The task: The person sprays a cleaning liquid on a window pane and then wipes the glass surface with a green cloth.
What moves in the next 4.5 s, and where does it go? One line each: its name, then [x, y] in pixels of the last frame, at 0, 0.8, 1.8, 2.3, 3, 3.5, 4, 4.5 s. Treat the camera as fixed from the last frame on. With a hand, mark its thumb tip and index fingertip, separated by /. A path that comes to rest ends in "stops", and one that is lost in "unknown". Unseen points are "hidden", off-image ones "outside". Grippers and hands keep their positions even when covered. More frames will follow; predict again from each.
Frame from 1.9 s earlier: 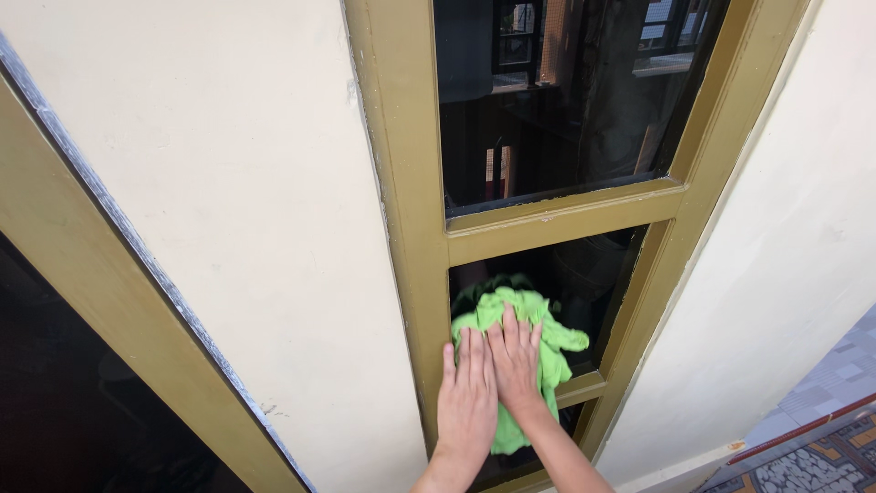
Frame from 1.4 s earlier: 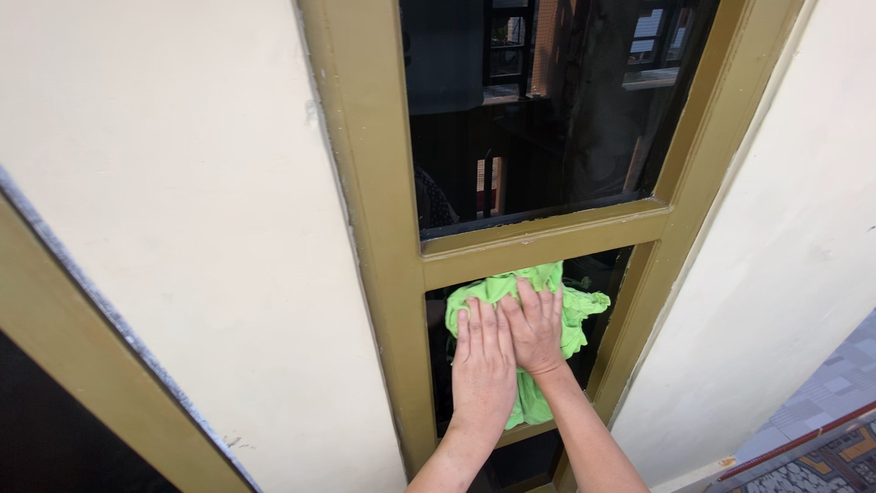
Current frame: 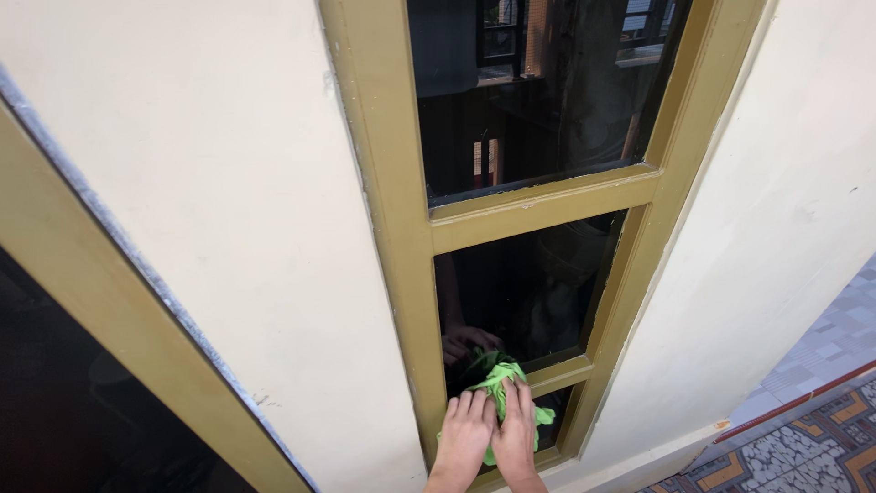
green cloth: [498, 405] [454, 334] [457, 315] [468, 351] [474, 389] [459, 318] [471, 356] [477, 381]
left hand: [482, 421]/[486, 398] [433, 368]/[428, 327] [431, 323]/[433, 277] [450, 369]/[444, 336] [446, 416]/[446, 383] [440, 314]/[433, 274] [450, 377]/[445, 342] [450, 405]/[448, 370]
right hand: [495, 406]/[508, 375] [435, 331]/[445, 299] [436, 295]/[448, 262] [448, 352]/[457, 327] [455, 398]/[461, 374] [439, 297]/[448, 268] [454, 355]/[460, 334] [457, 381]/[466, 362]

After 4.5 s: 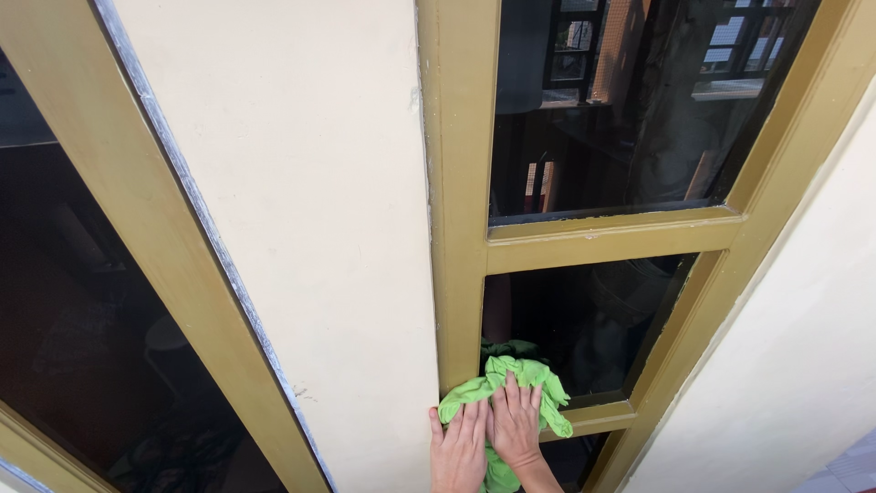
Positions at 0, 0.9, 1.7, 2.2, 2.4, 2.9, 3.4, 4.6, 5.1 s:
green cloth: [506, 408] [585, 287] [635, 311] [595, 368] [567, 394] [513, 427] [546, 418] [501, 435] [587, 412]
left hand: [476, 430]/[479, 393] [547, 285]/[559, 237] [610, 313]/[652, 277] [580, 365]/[604, 331] [547, 397]/[578, 370] [487, 463]/[504, 425] [524, 445]/[542, 411] [486, 465]/[499, 431] [559, 426]/[572, 389]
right hand: [485, 406]/[496, 387] [560, 268]/[580, 237] [635, 278]/[680, 266] [596, 353]/[626, 333] [572, 384]/[606, 367] [506, 430]/[533, 412] [550, 423]/[577, 404] [506, 449]/[525, 421] [590, 418]/[605, 384]

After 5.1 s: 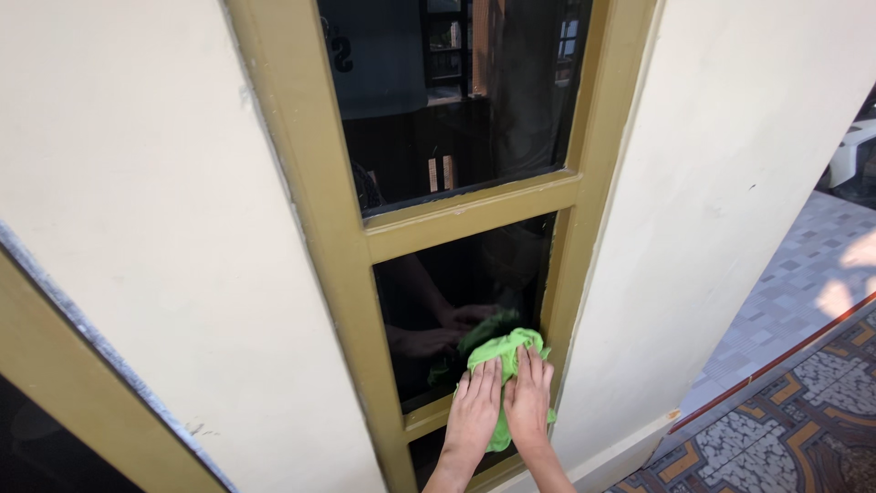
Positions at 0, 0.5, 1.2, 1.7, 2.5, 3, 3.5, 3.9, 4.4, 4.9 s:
green cloth: [511, 378] [572, 268] [552, 362] [562, 293] [561, 337] [545, 363] [571, 262] [563, 307] [546, 366] [574, 263]
left hand: [488, 397]/[495, 359] [543, 277]/[545, 235] [533, 380]/[533, 347] [531, 314]/[525, 273] [531, 349]/[535, 311] [532, 390]/[522, 355] [541, 283]/[535, 238] [529, 321]/[534, 279] [524, 394]/[524, 357] [539, 282]/[545, 233]
right hand: [515, 382]/[522, 349] [545, 242]/[573, 211] [537, 353]/[551, 337] [541, 279]/[562, 253] [542, 319]/[556, 301] [534, 361]/[544, 341] [551, 240]/[572, 208] [544, 286]/[559, 261] [536, 356]/[547, 339] [556, 237]/[579, 202]

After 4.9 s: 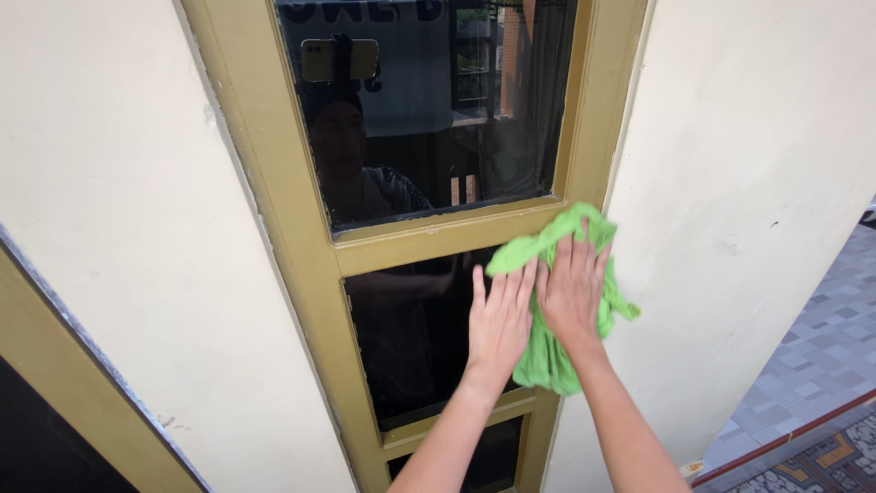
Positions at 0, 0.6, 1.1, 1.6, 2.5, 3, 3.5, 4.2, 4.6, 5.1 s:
green cloth: [558, 290] [470, 275] [410, 291] [521, 266] [407, 298] [394, 382] [408, 420] [450, 329] [511, 310] [511, 351]
left hand: [522, 307]/[528, 257] [424, 289]/[433, 236] [374, 301]/[355, 254] [486, 270]/[484, 217] [371, 297]/[370, 243] [369, 400]/[363, 357] [379, 443]/[375, 400] [443, 321]/[424, 282] [509, 302]/[500, 261] [502, 358]/[508, 322]
right hand: [542, 262]/[566, 228] [436, 242]/[455, 216] [372, 264]/[373, 230] [492, 247]/[503, 206] [386, 271]/[410, 232] [383, 384]/[394, 346] [389, 417]/[400, 392] [453, 302]/[453, 280] [515, 282]/[524, 261] [514, 338]/[524, 324]

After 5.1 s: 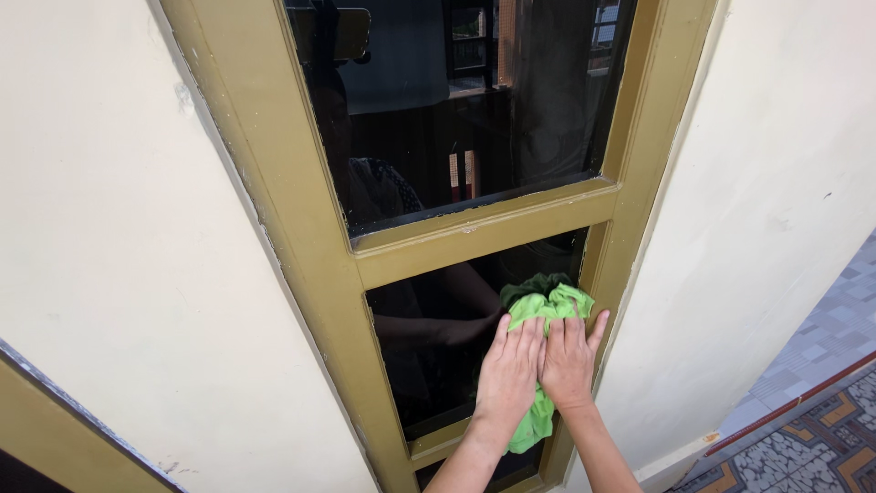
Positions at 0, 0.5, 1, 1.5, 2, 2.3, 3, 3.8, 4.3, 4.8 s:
green cloth: [542, 351] [533, 401] [473, 445] [445, 464] [501, 418] [469, 343] [470, 406] [468, 353] [530, 307] [523, 384]
left hand: [534, 360]/[538, 320] [523, 428]/[522, 387] [447, 483]/[457, 441] [431, 488]/[433, 444] [483, 426]/[470, 382] [452, 337]/[428, 295] [440, 441]/[434, 401] [444, 362]/[426, 319] [531, 303]/[523, 259] [517, 391]/[536, 354]
right hand: [543, 336]/[553, 320] [531, 406]/[543, 386] [466, 449]/[484, 423] [447, 467]/[454, 435] [489, 405]/[503, 374] [457, 326]/[470, 287] [448, 407]/[454, 394] [450, 326]/[444, 306] [537, 281]/[555, 247] [530, 371]/[552, 351]

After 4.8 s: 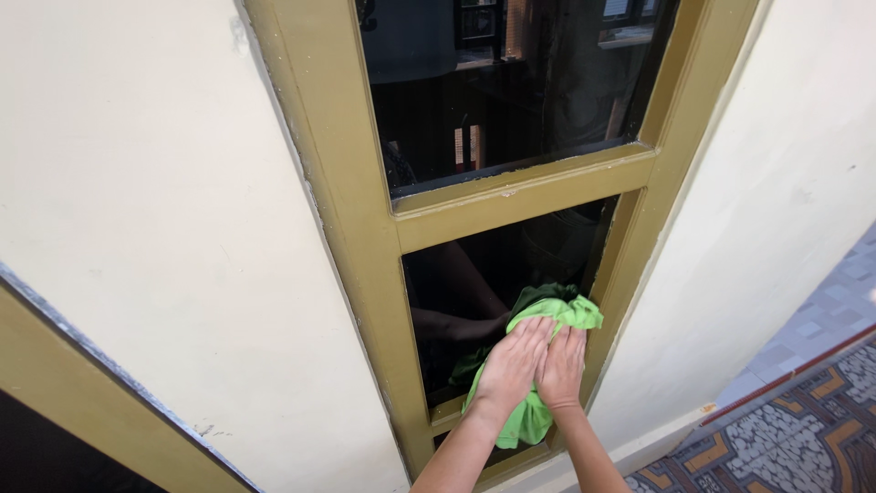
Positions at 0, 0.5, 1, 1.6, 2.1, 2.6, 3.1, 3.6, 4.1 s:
green cloth: [537, 353] [498, 394] [450, 426] [547, 379] [481, 413] [416, 400] [432, 356] [446, 416] [415, 292]
left hand: [531, 360]/[551, 324] [474, 427]/[492, 390] [437, 461]/[445, 418] [534, 411]/[542, 369] [474, 438]/[475, 400] [401, 439]/[407, 397] [393, 396]/[398, 344] [419, 464]/[417, 423] [376, 320]/[364, 257]
right hand: [542, 341]/[563, 322] [494, 394]/[519, 372] [452, 432]/[462, 403] [549, 390]/[562, 365] [483, 416]/[493, 391] [427, 400]/[428, 360] [402, 351]/[424, 317] [421, 428]/[432, 398] [390, 263]/[398, 232]

